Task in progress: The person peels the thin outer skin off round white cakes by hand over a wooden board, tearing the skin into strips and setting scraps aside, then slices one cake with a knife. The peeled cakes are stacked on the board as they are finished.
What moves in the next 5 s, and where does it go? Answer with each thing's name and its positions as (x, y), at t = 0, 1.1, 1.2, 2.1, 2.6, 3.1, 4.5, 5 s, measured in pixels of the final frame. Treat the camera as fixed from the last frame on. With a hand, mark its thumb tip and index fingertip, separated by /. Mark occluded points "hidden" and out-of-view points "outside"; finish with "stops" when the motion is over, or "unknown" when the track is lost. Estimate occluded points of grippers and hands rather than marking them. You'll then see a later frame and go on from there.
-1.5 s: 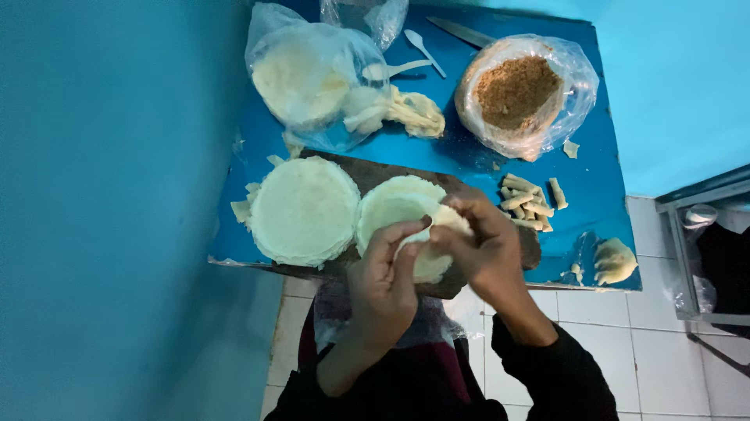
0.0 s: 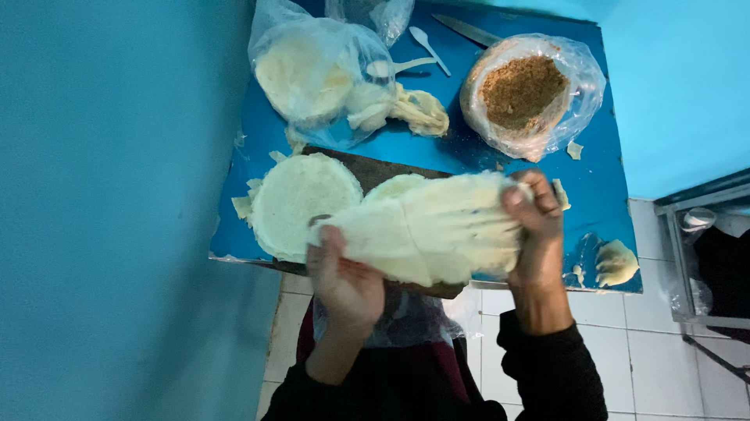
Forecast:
thin round white wrapper: (463, 228) (415, 228) (416, 226) (417, 194) (417, 194) hidden hidden hidden
thin round white wrapper: (363, 237) (347, 278) (350, 278) (401, 286) (431, 231) (413, 222) (397, 206) (397, 206)
left hand: (324, 233)/(334, 227) (382, 203)/(375, 204) (382, 205)/(375, 207) (426, 250)/(420, 228) (405, 215)/(403, 208) (386, 253)/(400, 243) (314, 188)/(288, 156) (294, 193)/(296, 179)
right hand: (508, 196)/(518, 189) (434, 190)/(438, 186) (437, 193)/(441, 186) (415, 285)/(407, 251) (462, 206)/(460, 198) (444, 248)/(441, 237) (416, 288)/(404, 252) (440, 246)/(438, 220)

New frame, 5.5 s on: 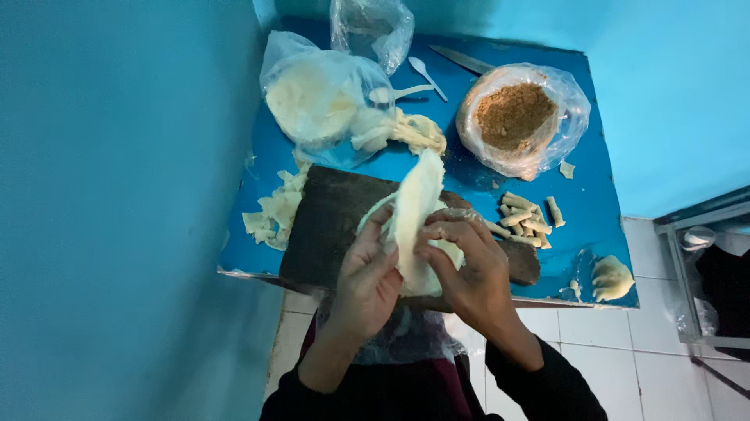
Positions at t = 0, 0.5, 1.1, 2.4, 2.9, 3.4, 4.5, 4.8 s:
stack of thin round white wrappers: (416, 216) (414, 211) (409, 222) (416, 255) (418, 260) (410, 259) (254, 235) (256, 239)
thin round white wrapper: hidden hidden hidden hidden (454, 248) (445, 262) (482, 231) (411, 246)
left hand: (393, 242)/(397, 201) (411, 243)/(402, 199) (398, 240)/(384, 206) (403, 252)/(405, 223) (410, 257)/(422, 238) (397, 254)/(414, 239) (220, 249)/(220, 216) (224, 249)/(227, 218)
right hand: (420, 250)/(428, 234) (422, 253)/(428, 240) (427, 258)/(428, 247) (428, 247)/(427, 232) (457, 249)/(450, 211) (450, 256)/(453, 226) (499, 204)/(494, 186) (434, 217)/(433, 204)

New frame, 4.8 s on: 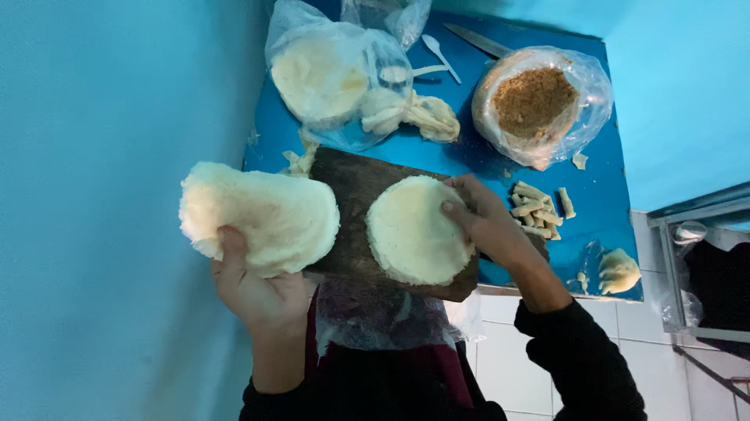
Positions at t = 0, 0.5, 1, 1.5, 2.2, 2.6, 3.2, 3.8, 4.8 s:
stack of thin round white wrappers: (261, 220) (291, 212) (302, 209) (401, 209) (414, 204) (425, 205) (423, 222) (279, 237) (295, 233)
thin round white wrapper: (420, 230) (420, 230) (442, 210) (442, 210) (442, 210) (442, 210) (442, 210) (442, 210) hidden
thin round white wrapper: hidden hidden hidden hidden hidden (459, 243) (473, 226) (578, 208) (422, 230)
left hand: (225, 229)/(226, 197) (254, 221)/(251, 193) (270, 220)/(269, 192) (363, 224)/(391, 190) (406, 233)/(398, 180) (422, 241)/(405, 179) (421, 231)/(407, 184) (230, 235)/(219, 204) (253, 227)/(236, 200)
right hand: (439, 201)/(438, 188) (442, 206)/(438, 184) (416, 250)/(405, 207) (414, 247)/(417, 229) (435, 248)/(430, 237) (457, 228)/(448, 228) (441, 235)/(450, 207) (582, 169)/(578, 156) (451, 194)/(450, 192)

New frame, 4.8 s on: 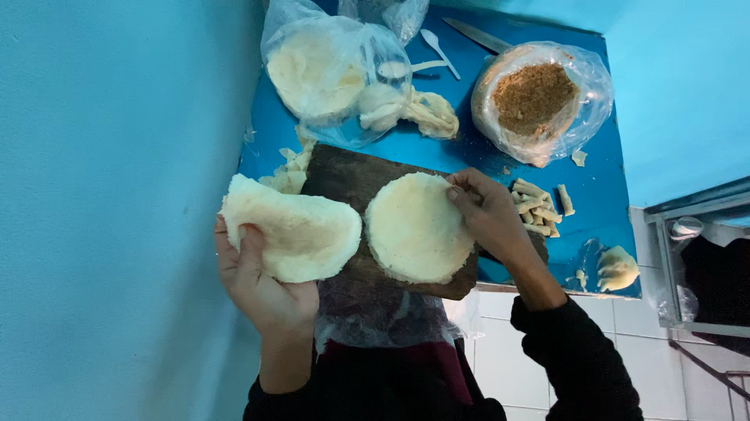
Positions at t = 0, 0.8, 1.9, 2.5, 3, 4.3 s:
stack of thin round white wrappers: (292, 232) (341, 210) (423, 221) (395, 223) (318, 218) (294, 225)
thin round white wrapper: hidden hidden hidden (441, 214) (515, 213) (418, 228)
left hand: (249, 226)/(232, 199) (323, 213)/(317, 188) (416, 228)/(396, 182) (369, 224)/(383, 207) (275, 227)/(284, 198) (256, 222)/(256, 196)
right hand: (448, 191)/(447, 188) (430, 239)/(437, 204) (445, 220)/(447, 206) (467, 206)/(461, 185) (553, 183)/(564, 181) (460, 198)/(458, 182)

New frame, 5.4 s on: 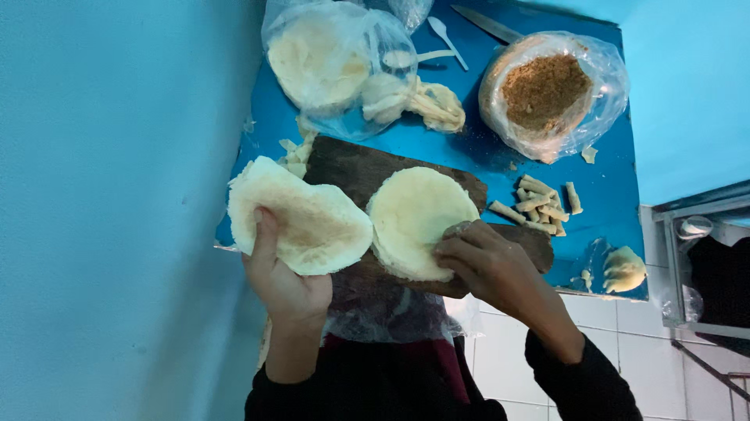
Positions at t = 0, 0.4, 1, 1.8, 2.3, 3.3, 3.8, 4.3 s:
stack of thin round white wrappers: (300, 220) (300, 219) (305, 218) (301, 218) (305, 213) (412, 196) (429, 206) (420, 213)
thin round white wrapper: (422, 223) (421, 223) (421, 224) (422, 223) (393, 205) stops
left hand: (260, 215)/(261, 188) (261, 216)/(263, 187) (267, 213)/(266, 186) (265, 214)/(265, 185) (270, 213)/(272, 185) (371, 216)/(415, 188) (429, 236)/(420, 175) (421, 232)/(421, 183)
right hand: (449, 270)/(441, 255) (446, 276)/(435, 254) (446, 268)/(441, 250) (440, 282)/(435, 264) (476, 230)/(480, 211) (416, 252)/(422, 230) (440, 235)/(431, 228) (434, 243)/(437, 234)

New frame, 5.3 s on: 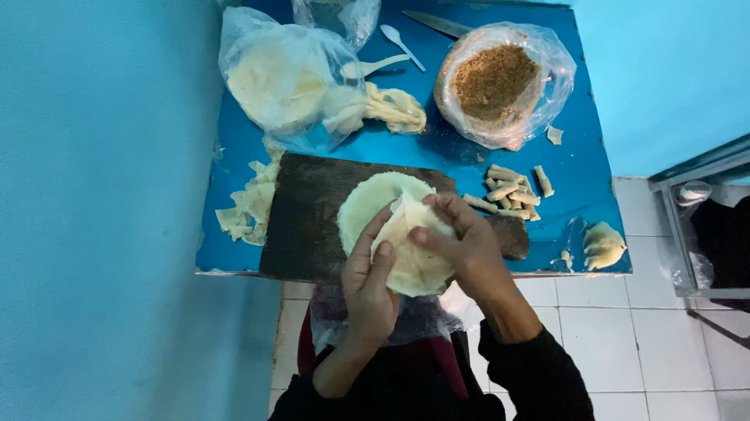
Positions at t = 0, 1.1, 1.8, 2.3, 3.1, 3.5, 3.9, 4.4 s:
stack of thin round white wrappers: (410, 246) (296, 243) (294, 239) (311, 237) (382, 220) (386, 218) (395, 231) (396, 233)
thin round white wrapper: (424, 240) (495, 204) (396, 224) (395, 222) (419, 200) stops
left hand: (385, 245)/(388, 210) (255, 239)/(276, 211) (252, 235)/(269, 208) (264, 224)/(281, 203) (350, 234)/(373, 219) (350, 235)/(372, 214) (377, 240)/(388, 224) (385, 241)/(395, 240)
right hand: (424, 233)/(429, 211) (515, 175)/(512, 160) (427, 197)/(424, 188) (432, 212)/(439, 175) (402, 267)/(400, 243) (393, 260)/(389, 245) (391, 247)/(405, 231) (413, 250)/(411, 237)

